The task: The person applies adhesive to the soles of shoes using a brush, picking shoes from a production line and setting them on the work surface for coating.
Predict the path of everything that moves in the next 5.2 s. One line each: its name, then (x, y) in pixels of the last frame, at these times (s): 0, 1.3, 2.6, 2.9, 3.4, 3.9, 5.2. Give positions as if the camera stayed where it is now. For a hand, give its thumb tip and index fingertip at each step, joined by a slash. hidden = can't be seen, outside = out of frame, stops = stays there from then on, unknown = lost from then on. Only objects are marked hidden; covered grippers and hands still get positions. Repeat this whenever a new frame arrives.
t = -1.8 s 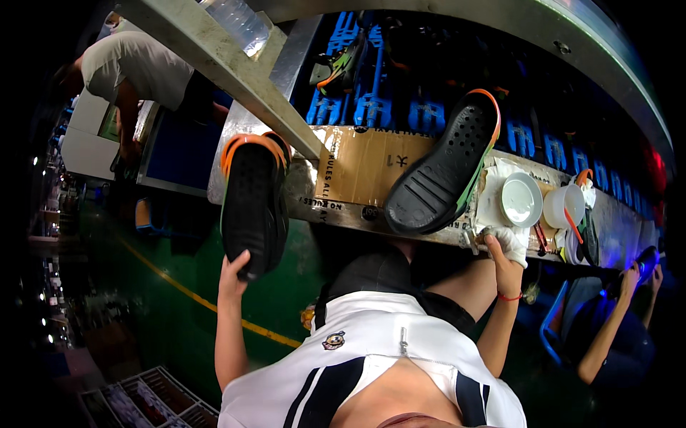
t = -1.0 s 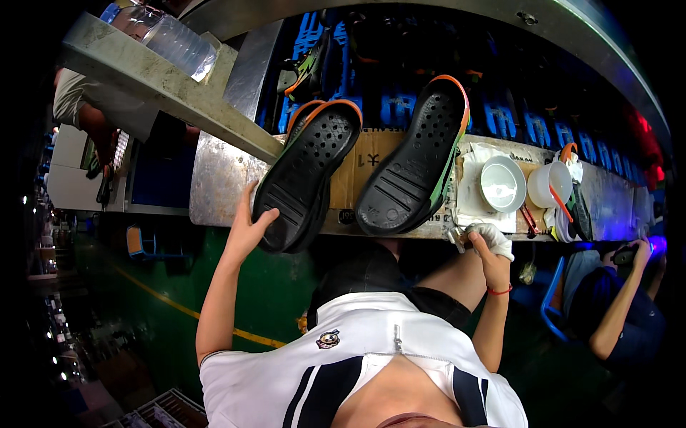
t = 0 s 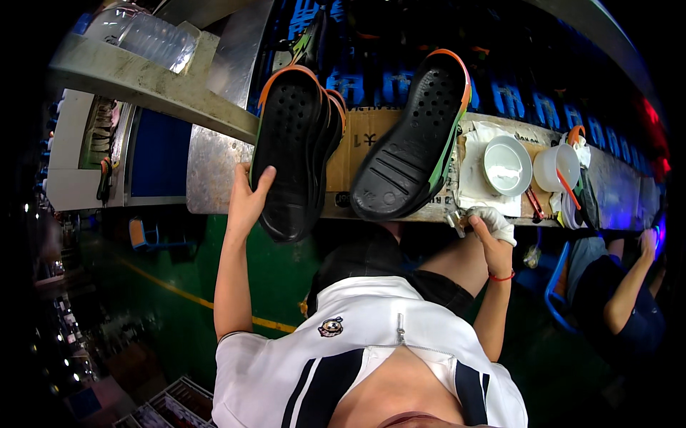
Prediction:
stack of black soles with orange and green trim: (292, 153) (272, 152) (259, 151) (242, 144) (292, 151) (313, 144) (313, 144)
black sole with orange and green trim: (416, 139) (416, 139) (416, 139) (416, 139) (416, 139) (416, 139) (425, 126)
left hand: (268, 166)/(257, 168) (251, 164)/(249, 155) (248, 190)/(246, 165) (237, 183)/(236, 160) (278, 181)/(268, 154) (303, 156)/(283, 110) (409, 136)/(388, 119)

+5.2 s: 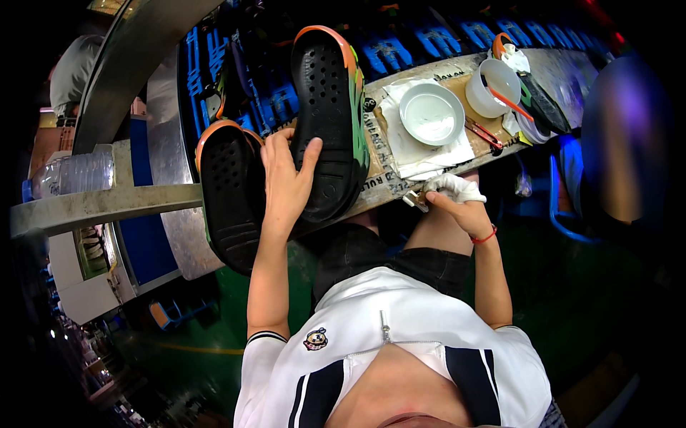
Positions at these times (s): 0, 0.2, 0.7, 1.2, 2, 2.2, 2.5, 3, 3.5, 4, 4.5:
black sole with orange and green trim: (327, 123) (329, 123) (245, 123) (269, 115) (233, 140) (235, 147) (294, 123) (317, 127) (318, 137) (271, 168) (272, 174)
black sole with orange and green trim: hidden hidden (295, 119) (317, 120) (279, 142) (281, 147) (342, 128) (317, 96) stops
black sole with orange and green trim: hidden hidden (339, 126) (339, 126) (308, 142) (311, 148) (369, 133) (342, 96) stops
small adhesive brush: (417, 198) (414, 199) (418, 200) (421, 202) (428, 200) (427, 200) (429, 202) (431, 172) (436, 151) (439, 109) (423, 117)
left hand: (315, 141)/(294, 134) (330, 151)/(315, 143) (245, 140)/(256, 134) (261, 138)/(265, 131) (244, 178)/(241, 154) (245, 181)/(244, 161) (297, 155)/(293, 142) (298, 174)/(289, 142) (266, 163)/(334, 150) (328, 249)/(318, 186) (344, 243)/(330, 188)
right hand: (428, 196)/(428, 192) (425, 195)/(426, 192) (429, 197)/(430, 196) (430, 198)/(431, 195) (438, 196)/(438, 194) (437, 196)/(437, 195) (441, 198)/(440, 196) (444, 169)/(442, 164) (436, 151)/(439, 139) (438, 108)/(444, 103) (424, 118)/(427, 113)

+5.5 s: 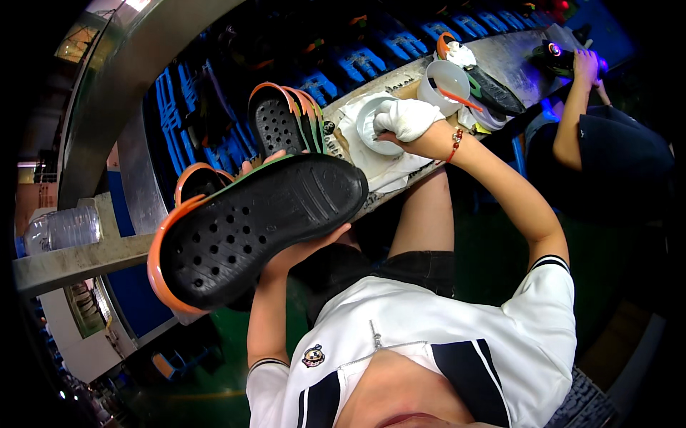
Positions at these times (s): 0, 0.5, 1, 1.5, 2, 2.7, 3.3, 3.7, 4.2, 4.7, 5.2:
black sole with orange and green trim: (257, 227) (269, 257) (266, 263) (263, 263) (284, 271) (257, 156) (234, 170) (211, 195) (213, 185) hidden hidden
black sole with orange and green trim: (277, 126) (277, 126) (277, 126) (277, 126) (277, 126) (277, 126) (277, 126) (277, 126) (277, 126) (277, 126) (290, 162)
small adhesive brush: (381, 136) (357, 207) (375, 174) (374, 173) (366, 202) (359, 168) (360, 166) (351, 243) (367, 228) (394, 198) (387, 160)
left hand: (346, 223)/(328, 176) (231, 181)/(267, 144) (238, 179)/(294, 156) (236, 185)/(292, 157) (243, 189)/(281, 154) (351, 250)/(306, 176) (334, 229)/(295, 178) (317, 216)/(276, 183) (310, 234)/(274, 182) unknown
right hand: (382, 136)/(383, 131) (362, 193)/(363, 186) (379, 163)/(381, 154) (377, 156)/(379, 149) (369, 187)/(371, 182) (369, 153)/(372, 150) (374, 160)/(365, 137) (357, 239)/(314, 192) (377, 219)/(355, 175) (413, 186)/(403, 169) (394, 159)/(395, 149)

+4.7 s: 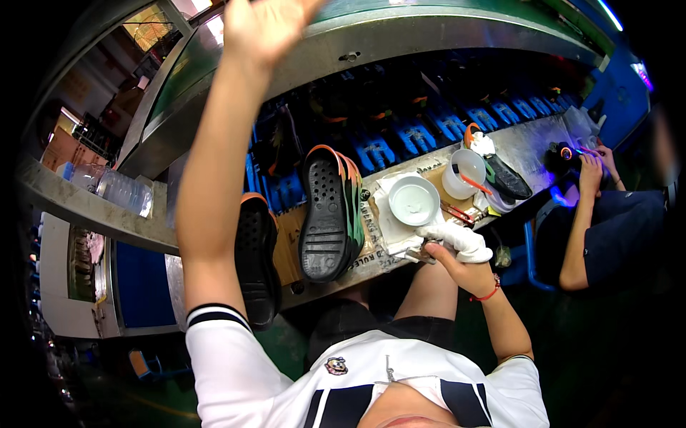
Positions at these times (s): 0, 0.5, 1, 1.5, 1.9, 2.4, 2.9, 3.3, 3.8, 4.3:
black sole with orange and green trim: (325, 214) (330, 214) (327, 220) (299, 228) (299, 264) (300, 285) (297, 287) (300, 290) (316, 300) (303, 196)
small adhesive brush: (415, 255) (414, 226) (408, 197) (406, 201) (406, 214) (387, 250) (395, 226) (393, 223) (382, 256) (384, 232)
left hand: outside (314, 259)/(300, 233) (294, 235)/(343, 232) (345, 283)/(336, 238) (367, 272)/(361, 228) (327, 227)/(336, 195) (315, 224)/(349, 210) (318, 229)/(350, 216) (322, 229)/(330, 204) (364, 289)/(338, 222)
right hand: (431, 247)/(426, 232) (420, 226)/(421, 218) (411, 198)/(412, 193) (406, 201)/(406, 197) (407, 207)/(408, 205) (387, 237)/(387, 233) (400, 217)/(399, 209) (398, 217)/(396, 210) (384, 243)/(382, 239) (394, 219)/(390, 214)

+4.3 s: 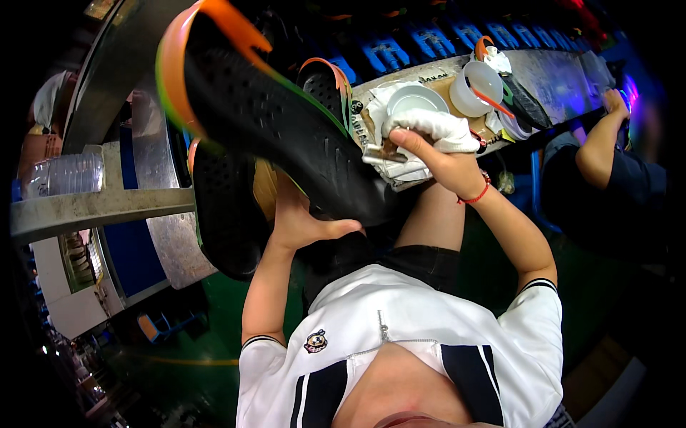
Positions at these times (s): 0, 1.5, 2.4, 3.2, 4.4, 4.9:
black sole with orange and green trim: (273, 118) (228, 160) hidden hidden hidden hidden
black sole with orange and green trim: (325, 91) (325, 91) (324, 136) (330, 150) (285, 241) (283, 238)
small adhesive brush: (383, 155) (375, 187) (421, 151) (402, 119) (387, 162) (387, 142)
left hand: (360, 227)/(321, 145) (320, 199)/(275, 148) (311, 182)/(288, 152) (292, 169)/(345, 161) (287, 159)/(321, 132) (364, 215)/(349, 148)
right hand: (395, 138)/(388, 131) (384, 178)/(365, 129) (431, 150)/(428, 141) (405, 118)/(401, 114) (391, 152)/(388, 145) (392, 136)/(389, 132)

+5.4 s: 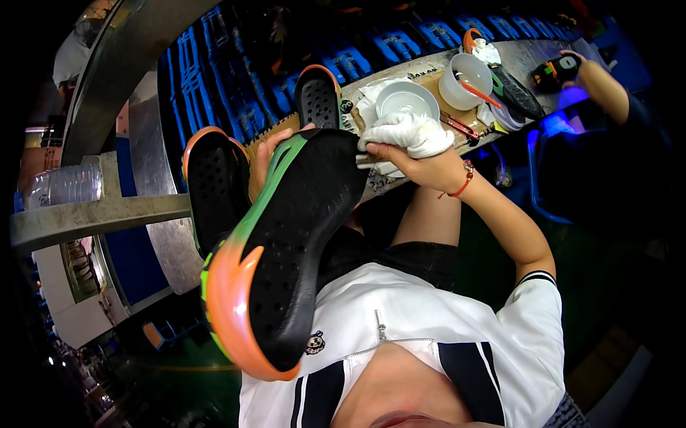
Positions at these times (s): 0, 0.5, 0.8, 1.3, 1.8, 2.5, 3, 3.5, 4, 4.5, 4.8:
black sole with orange and green trim: (284, 246) (290, 238) (259, 125) (283, 131) (229, 140) (210, 151) hidden hidden hidden hidden hidden
black sole with orange and green trim: (318, 101) (318, 101) (318, 101) (318, 101) (318, 101) (318, 101) (318, 101) (321, 133) (307, 142) (258, 177) (265, 215)
small adhesive brush: (370, 160) (362, 184) (369, 153) (349, 139) (358, 205) (365, 184) (407, 165) (398, 132) (388, 113) (391, 121) (363, 182)
left hand: (297, 168)/(302, 131) (304, 164)/(274, 130) (345, 214)/(309, 147) (328, 221)/(310, 144) (329, 186)/(281, 141) (310, 201)/(270, 145) unknown
right hand: (374, 148)/(369, 144) (368, 167)/(359, 161) (379, 138)/(370, 132) (361, 132)/(352, 126) (370, 189)/(334, 145) (374, 182)/(353, 140) (416, 156)/(406, 144) (399, 130)/(393, 124) (391, 113)/(389, 109) (395, 113)/(393, 109) (363, 164)/(361, 162)

